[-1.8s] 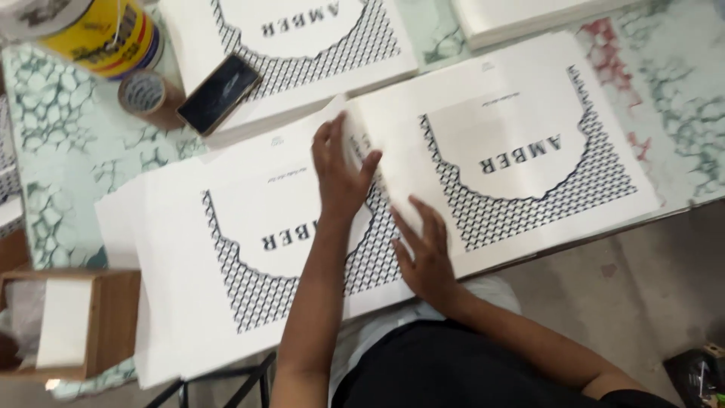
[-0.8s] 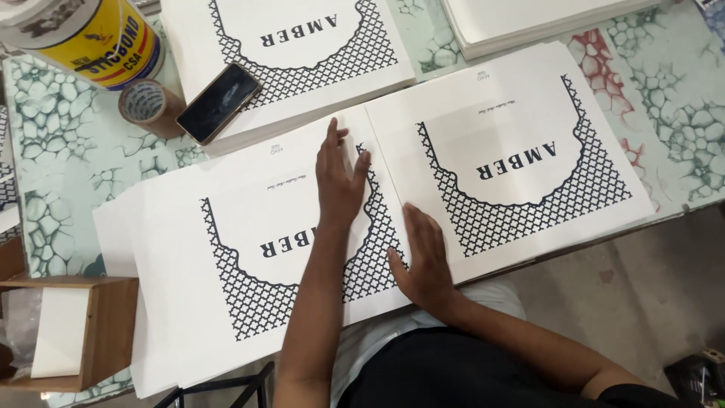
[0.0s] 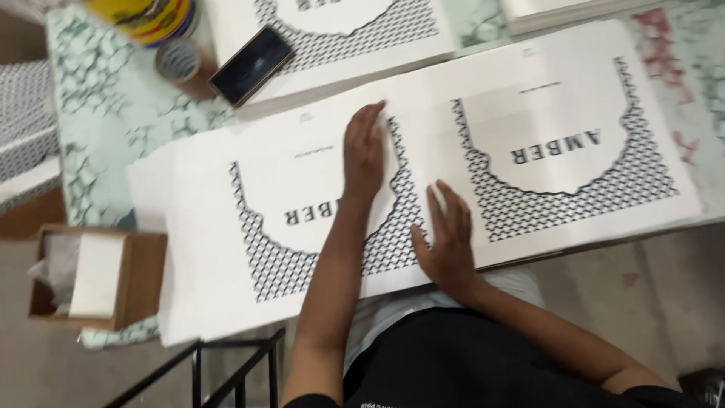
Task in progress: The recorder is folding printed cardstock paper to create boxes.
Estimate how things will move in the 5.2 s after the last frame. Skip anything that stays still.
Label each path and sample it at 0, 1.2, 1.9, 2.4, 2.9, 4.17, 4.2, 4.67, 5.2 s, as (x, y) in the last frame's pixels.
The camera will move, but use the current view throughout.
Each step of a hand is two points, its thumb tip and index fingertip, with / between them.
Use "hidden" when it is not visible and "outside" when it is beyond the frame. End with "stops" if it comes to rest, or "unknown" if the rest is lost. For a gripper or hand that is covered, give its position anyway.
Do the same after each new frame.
blank white cardstock sheet: (583, 7) (583, 7) (583, 7) (583, 7) (583, 7) (583, 7) (583, 7) (578, 49) (545, 45)
left hand: (383, 127)/(379, 102) (393, 128)/(382, 103) (389, 125)/(379, 98) (378, 125)/(368, 96) (392, 129)/(376, 100) (388, 128)/(384, 108) (390, 129)/(384, 108) (397, 134)/(389, 111) (388, 135)/(383, 119)
right hand: (414, 230)/(432, 189) (413, 231)/(429, 190) (415, 229)/(426, 190) (414, 229)/(428, 189) (416, 229)/(423, 192) (413, 230)/(428, 191) (413, 230)/(428, 190) (530, 117)/(548, 70) (600, 104)/(605, 66)

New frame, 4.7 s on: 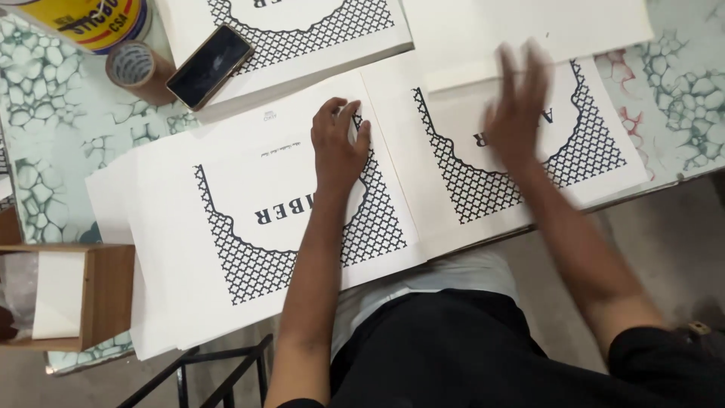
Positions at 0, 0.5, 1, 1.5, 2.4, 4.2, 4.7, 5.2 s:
white cardstock sheet with AMBER print: (506, 122) (506, 122) (506, 122) (506, 122) (503, 126) (503, 123) (488, 133) (484, 128)
blank white cardstock sheet: (527, 28) (501, 28) (508, 2) hidden hidden hidden hidden hidden
left hand: (366, 127)/(356, 104) (357, 128)/(350, 113) (355, 124)/(350, 110) (358, 125)/(349, 104) (362, 119)/(345, 94) unknown
right hand: (494, 101)/(506, 53) (559, 84)/(561, 46) (576, 36)/(570, 20) unknown

